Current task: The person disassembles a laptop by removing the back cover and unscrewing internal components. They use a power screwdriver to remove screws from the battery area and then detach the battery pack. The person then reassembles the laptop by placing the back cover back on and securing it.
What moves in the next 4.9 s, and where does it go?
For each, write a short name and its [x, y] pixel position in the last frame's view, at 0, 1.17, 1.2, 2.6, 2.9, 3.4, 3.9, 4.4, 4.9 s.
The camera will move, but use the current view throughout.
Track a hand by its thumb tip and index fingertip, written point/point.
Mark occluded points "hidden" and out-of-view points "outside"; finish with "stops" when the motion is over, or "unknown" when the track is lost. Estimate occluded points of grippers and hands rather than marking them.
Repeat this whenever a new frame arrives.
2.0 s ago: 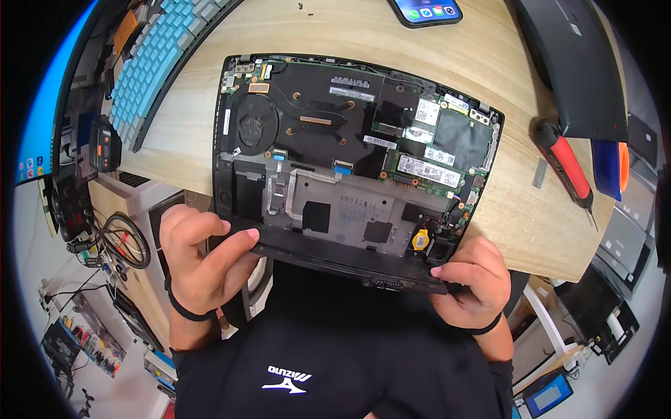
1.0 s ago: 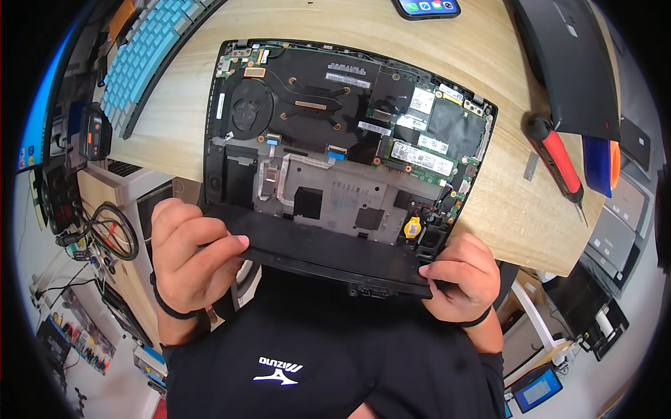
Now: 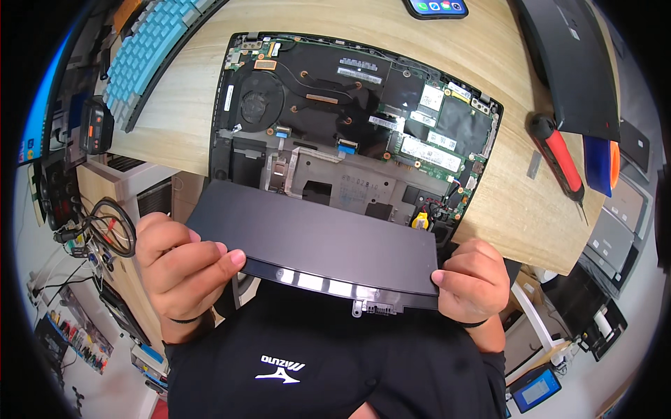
black laptop battery pack: [323, 245] [333, 196] [334, 195] [328, 185] [321, 180] [323, 181] [330, 185] [332, 185] [326, 184]
left hand: [230, 256]/[244, 256] [260, 155]/[269, 146] [260, 152]/[270, 144] [273, 136]/[284, 126] [268, 137]/[281, 123] [266, 127]/[267, 129] [271, 131]/[273, 132] [264, 161]/[279, 137] [256, 213]/[269, 150]
right hand: [426, 273]/[436, 273] [457, 227]/[477, 195] [458, 224]/[477, 192] [448, 211]/[460, 176] [447, 206]/[457, 170] [443, 210]/[454, 176] [449, 214]/[458, 181] [447, 220]/[462, 186] [435, 225]/[451, 181]

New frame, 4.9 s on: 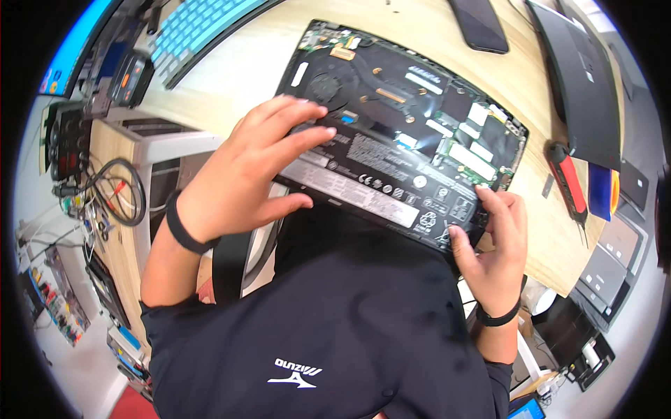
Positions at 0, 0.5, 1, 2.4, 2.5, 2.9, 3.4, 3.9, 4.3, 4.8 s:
black laptop battery pack: [375, 176] [372, 182] [368, 187] [376, 176] [376, 176] [378, 176] [410, 144] hidden hidden hidden
black ThinkPad laptop: [398, 139] [398, 139] [398, 139] [398, 139] [398, 139] [401, 138] [425, 119] [421, 76] [430, 75] [432, 74]
left hand: [295, 195]/[331, 132] [337, 229]/[356, 164] [344, 235]/[358, 170] [306, 204]/[286, 125] [308, 204]/[286, 126] [306, 208]/[271, 125] [276, 165]/[222, 71] [297, 193]/[264, 99] [279, 169]/[278, 103] [361, 36]/outside
right hand: [461, 231]/[482, 190] [430, 234]/[450, 178] [427, 245]/[446, 178] [439, 254]/[480, 213] [439, 254]/[481, 213] [444, 256]/[480, 221] [485, 284]/[533, 213] [629, 169]/[609, 150] unknown

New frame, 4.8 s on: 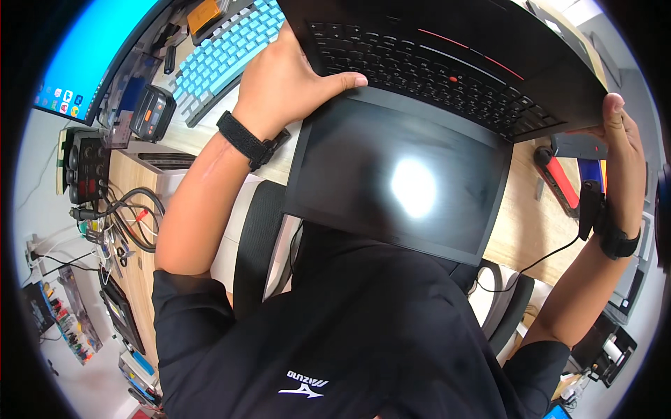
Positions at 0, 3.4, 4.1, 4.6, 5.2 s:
left hand: [357, 78]/[320, 33] [359, 76]/[366, 47] outside/[287, 7] outside/[288, 15] [301, 45]/[292, 35]
right hand: [608, 89]/[576, 99] [619, 83]/[591, 91] [614, 98]/[579, 114] [617, 96]/[576, 106] [613, 97]/[577, 108]

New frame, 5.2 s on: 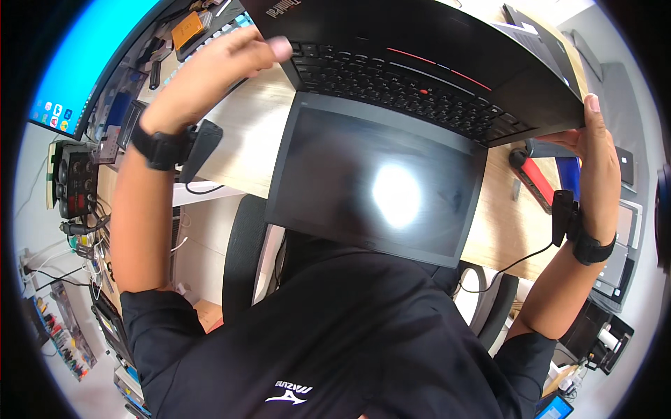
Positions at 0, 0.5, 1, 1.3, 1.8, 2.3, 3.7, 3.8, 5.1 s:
left hand: [279, 62]/[271, 52] [332, 101]/[316, 66] [334, 96]/[322, 70] [334, 97]/[323, 76] stops

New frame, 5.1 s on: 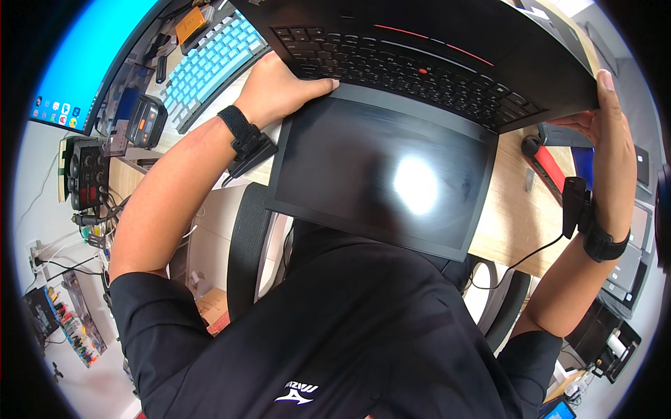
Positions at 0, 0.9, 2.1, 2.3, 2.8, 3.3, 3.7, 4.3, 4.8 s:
black laptop battery pack: hidden hidden hidden hidden hidden hidden hidden [374, 125] [375, 197]
black ThinkPad laptop: [402, 96] [401, 97] [401, 97] [400, 97] [401, 96] [403, 97] [401, 97] [374, 137] [382, 166]
left hand: [332, 84]/[323, 63] [333, 81]/[323, 61] [333, 84]/[322, 65] [332, 82]/[321, 63] [330, 84]/[318, 68] [217, 19]/[275, 47] [195, 13]/[268, 43] [176, 126]/[249, 93] [272, 223]/[271, 147]

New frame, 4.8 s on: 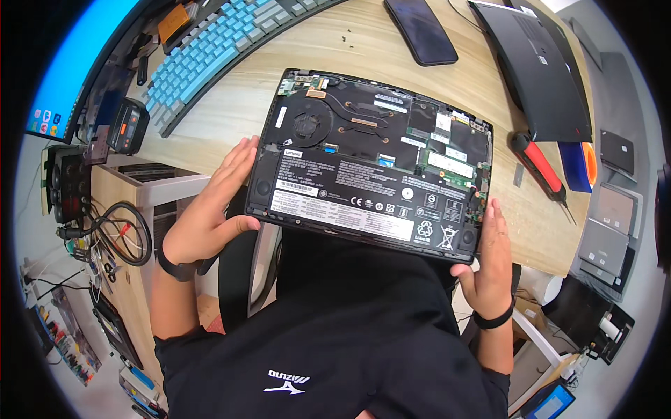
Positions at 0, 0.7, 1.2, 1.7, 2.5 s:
left hand: [262, 227]/[258, 148] [291, 224]/[301, 153] [295, 223]/[317, 160] [305, 224]/[329, 157] [306, 222]/[331, 161]
right hand: [446, 267]/[491, 204] [432, 248]/[445, 194] [433, 246]/[440, 185] [432, 249]/[439, 180] [430, 251]/[435, 180]

